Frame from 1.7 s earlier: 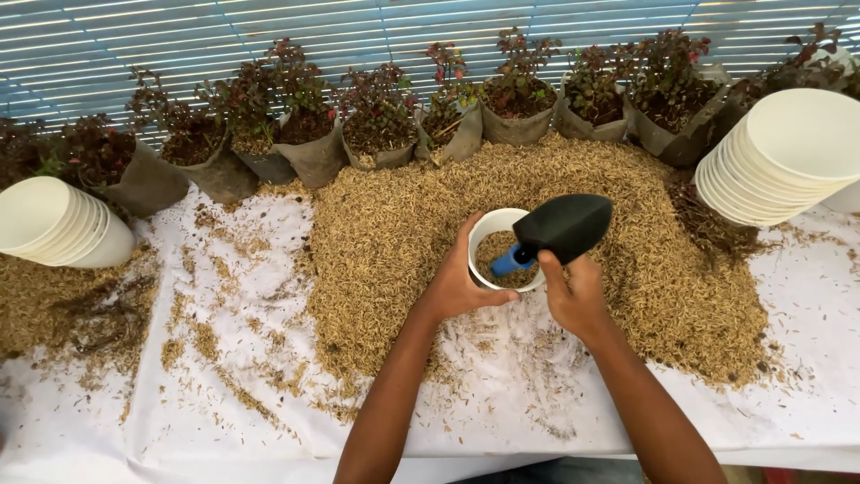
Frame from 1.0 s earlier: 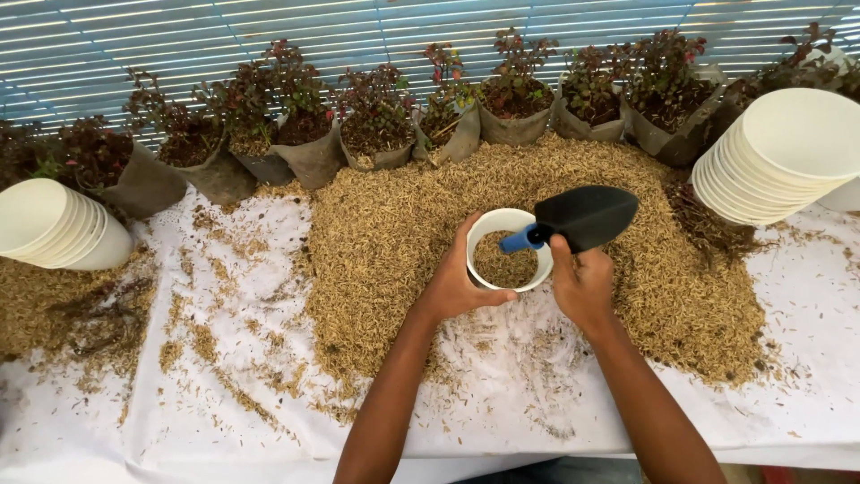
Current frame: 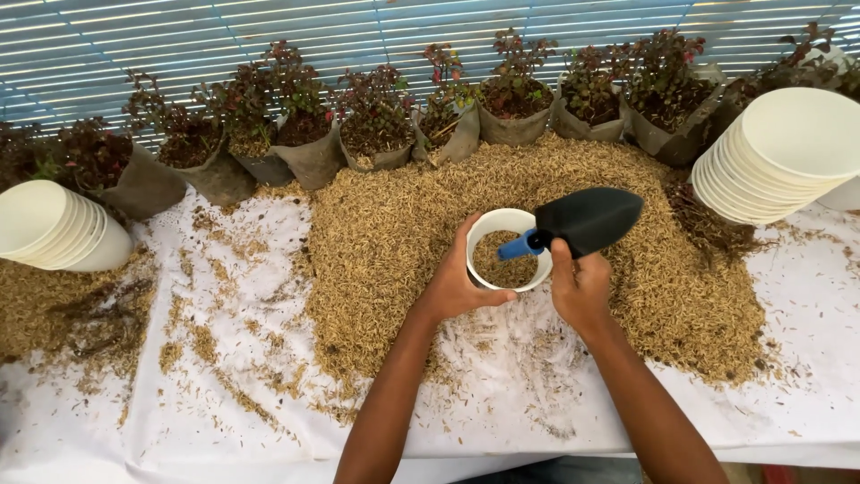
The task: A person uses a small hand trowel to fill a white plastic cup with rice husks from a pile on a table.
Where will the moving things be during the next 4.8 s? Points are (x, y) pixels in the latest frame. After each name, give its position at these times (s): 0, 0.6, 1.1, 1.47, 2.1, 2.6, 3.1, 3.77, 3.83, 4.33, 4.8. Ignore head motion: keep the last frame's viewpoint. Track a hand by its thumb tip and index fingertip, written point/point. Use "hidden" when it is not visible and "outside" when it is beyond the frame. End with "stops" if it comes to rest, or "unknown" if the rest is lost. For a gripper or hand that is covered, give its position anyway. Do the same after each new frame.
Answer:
black hand trowel with blue handle: (570, 226) (558, 232) (565, 228) (579, 222) (563, 228) (560, 226) (565, 227) (564, 230) (565, 230) (555, 233) (547, 236)
right hand: (562, 247)/(550, 238) (549, 248)/(536, 259) (558, 247)/(542, 242) (572, 243)/(567, 222) (563, 248)/(556, 226) (554, 245)/(544, 239) (557, 245)/(550, 231) (552, 248)/(545, 236) (551, 250)/(543, 237) (547, 252)/(542, 234) (546, 258)/(536, 242)

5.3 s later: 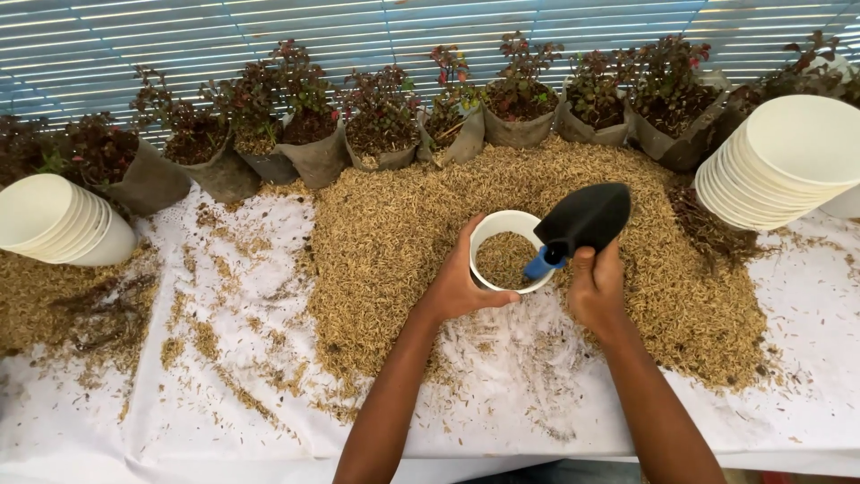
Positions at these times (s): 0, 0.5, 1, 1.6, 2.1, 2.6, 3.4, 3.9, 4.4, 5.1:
black hand trowel with blue handle: (575, 230) (576, 228) (568, 231) (576, 230) (553, 235) (552, 237) (582, 221) (580, 225) (568, 228) (569, 225)
right hand: (580, 247)/(582, 212) (584, 247)/(578, 238) (567, 247)/(556, 259) (558, 245)/(555, 240) (546, 252)/(540, 241) (555, 258)/(541, 252) (580, 240)/(566, 233) (581, 245)/(568, 248) (564, 242)/(552, 251) (560, 246)/(557, 262)

